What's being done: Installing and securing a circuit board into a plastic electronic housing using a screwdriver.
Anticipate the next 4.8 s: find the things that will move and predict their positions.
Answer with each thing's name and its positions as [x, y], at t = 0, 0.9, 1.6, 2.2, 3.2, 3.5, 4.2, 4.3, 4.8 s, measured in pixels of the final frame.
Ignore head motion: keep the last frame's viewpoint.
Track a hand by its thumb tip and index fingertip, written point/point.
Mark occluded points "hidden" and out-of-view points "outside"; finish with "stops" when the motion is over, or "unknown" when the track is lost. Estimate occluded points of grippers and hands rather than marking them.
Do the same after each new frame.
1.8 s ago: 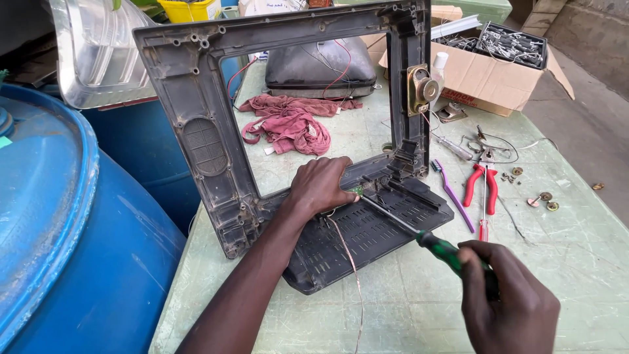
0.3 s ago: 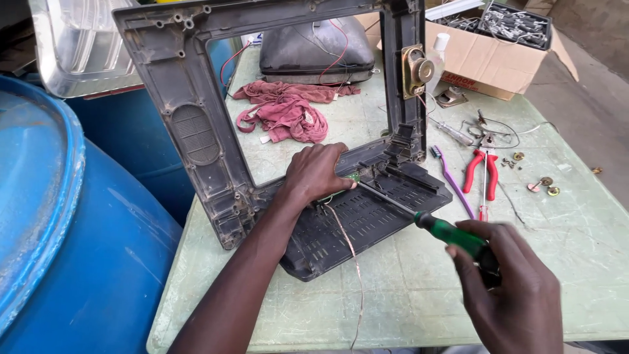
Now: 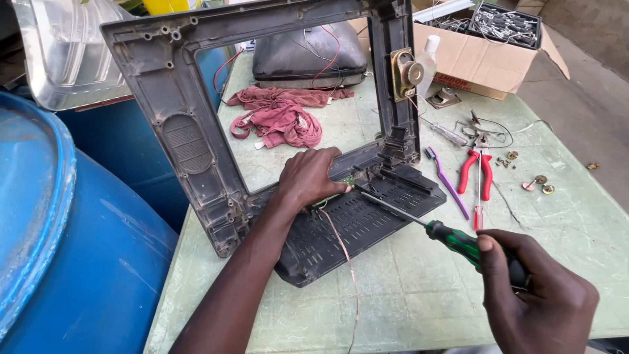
green and black screwdriver: [438, 231] [603, 222] [578, 233] [564, 232] [562, 231] [559, 229] [567, 233] [569, 234] [546, 225]
left hand: [348, 192]/[333, 163] [352, 193]/[339, 156] [350, 192]/[339, 159] [350, 193]/[337, 159] [351, 193]/[338, 162] [351, 192]/[338, 161] [351, 191]/[339, 160] [351, 193]/[339, 159] [356, 186]/[345, 151]
right hand: [486, 239]/[480, 240] outside [593, 266]/[610, 241] [575, 253]/[581, 232] [572, 248]/[577, 231] [568, 252]/[573, 230] [574, 252]/[580, 233] [577, 253]/[583, 235] [565, 249]/[549, 228]

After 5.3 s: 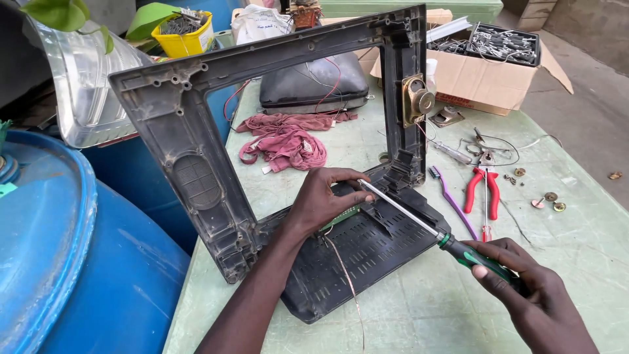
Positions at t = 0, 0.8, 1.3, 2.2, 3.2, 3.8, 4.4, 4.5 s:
left hand: [373, 197]/[372, 182] [357, 194]/[366, 191] [354, 196]/[364, 190] [354, 201]/[361, 200] [360, 199]/[363, 197] [362, 205]/[366, 197] [355, 199]/[365, 167] [358, 208]/[357, 161]
right hand: [473, 268]/[459, 248] [468, 275]/[458, 247] [468, 276]/[458, 246] [470, 278]/[461, 247] [484, 260]/[462, 251] [486, 255]/[466, 248] [486, 262]/[470, 255] [481, 266]/[465, 256]

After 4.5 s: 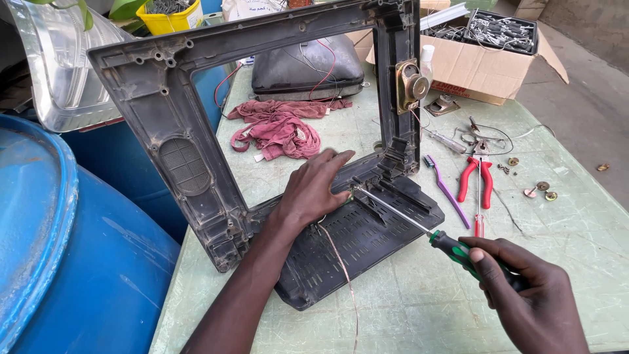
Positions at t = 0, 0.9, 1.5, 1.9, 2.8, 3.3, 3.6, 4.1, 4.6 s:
green and black screwdriver: [439, 240] [429, 246] [425, 243] [424, 233] [426, 224] [420, 227] [416, 228] [419, 234] [424, 236]
left hand: [351, 197]/[350, 150] [360, 204]/[348, 163] stops
right hand: [474, 254]/[458, 245] [458, 261]/[448, 252] [443, 251]/[433, 248] [473, 236]/[463, 229] [452, 253]/[475, 222] [453, 250]/[470, 240] [442, 264]/[461, 244] [451, 251]/[475, 283] [460, 256]/[461, 239]

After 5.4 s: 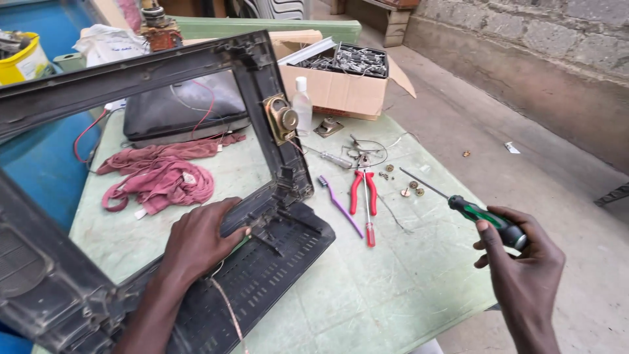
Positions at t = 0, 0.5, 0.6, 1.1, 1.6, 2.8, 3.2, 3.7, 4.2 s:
green and black screwdriver: [459, 205] [477, 202] [449, 223] [436, 233] [400, 228] [408, 230] [399, 251] [342, 276] [279, 314]
black plastic TV housing: [251, 210] [251, 206] [251, 207] [250, 204] [249, 204] [250, 205] [238, 212] stops
left hand: [247, 231]/[237, 198] [247, 229]/[237, 197] [246, 230]/[237, 197] [247, 229]/[237, 196] [246, 228]/[237, 196] [246, 227]/[236, 197] [219, 213]/[194, 240] [217, 219]/[200, 236] [217, 224]/[212, 223]
right hand: [480, 222]/[488, 209] [510, 226]/[505, 222] [467, 247]/[471, 239] [435, 251]/[439, 241] [400, 243]/[403, 219] [412, 251]/[408, 221] [429, 277]/[403, 239] [373, 298]/[347, 262] [310, 338]/[282, 313]

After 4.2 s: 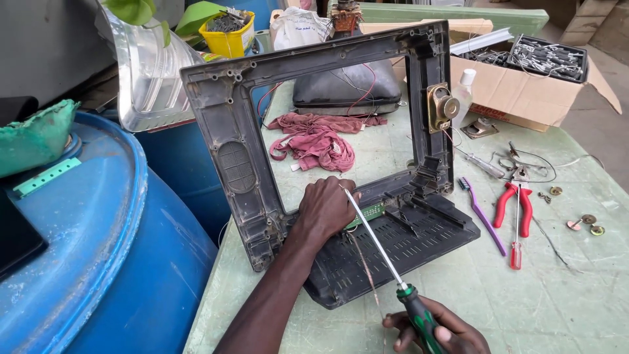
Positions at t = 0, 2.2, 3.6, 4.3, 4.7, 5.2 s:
green and black screwdriver: [408, 295] [440, 295] [417, 286] [417, 288] [415, 288] [408, 289]
right hand: [439, 330]/[409, 296] [475, 318]/[457, 295] [446, 307]/[427, 285] [447, 313]/[431, 284] [442, 314]/[427, 283] [436, 327]/[412, 277]

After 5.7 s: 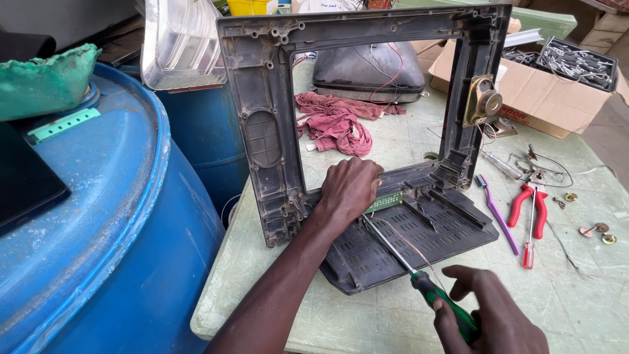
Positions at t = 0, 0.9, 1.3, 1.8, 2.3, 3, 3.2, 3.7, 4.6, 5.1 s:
green and black screwdriver: [421, 280] [421, 268] [428, 267] [423, 264] [410, 263] [418, 258] [412, 262] [411, 258] [411, 258] [418, 259]
left hand: [376, 182]/[376, 173] [379, 204]/[374, 167] stops
right hand: [441, 300]/[444, 280] [447, 287]/[444, 280] [455, 289]/[461, 273] [447, 305]/[459, 280] [436, 296]/[426, 287] [443, 291]/[457, 258] [443, 287]/[448, 278] [429, 297]/[469, 279] [436, 300]/[459, 278] [442, 292]/[471, 274]

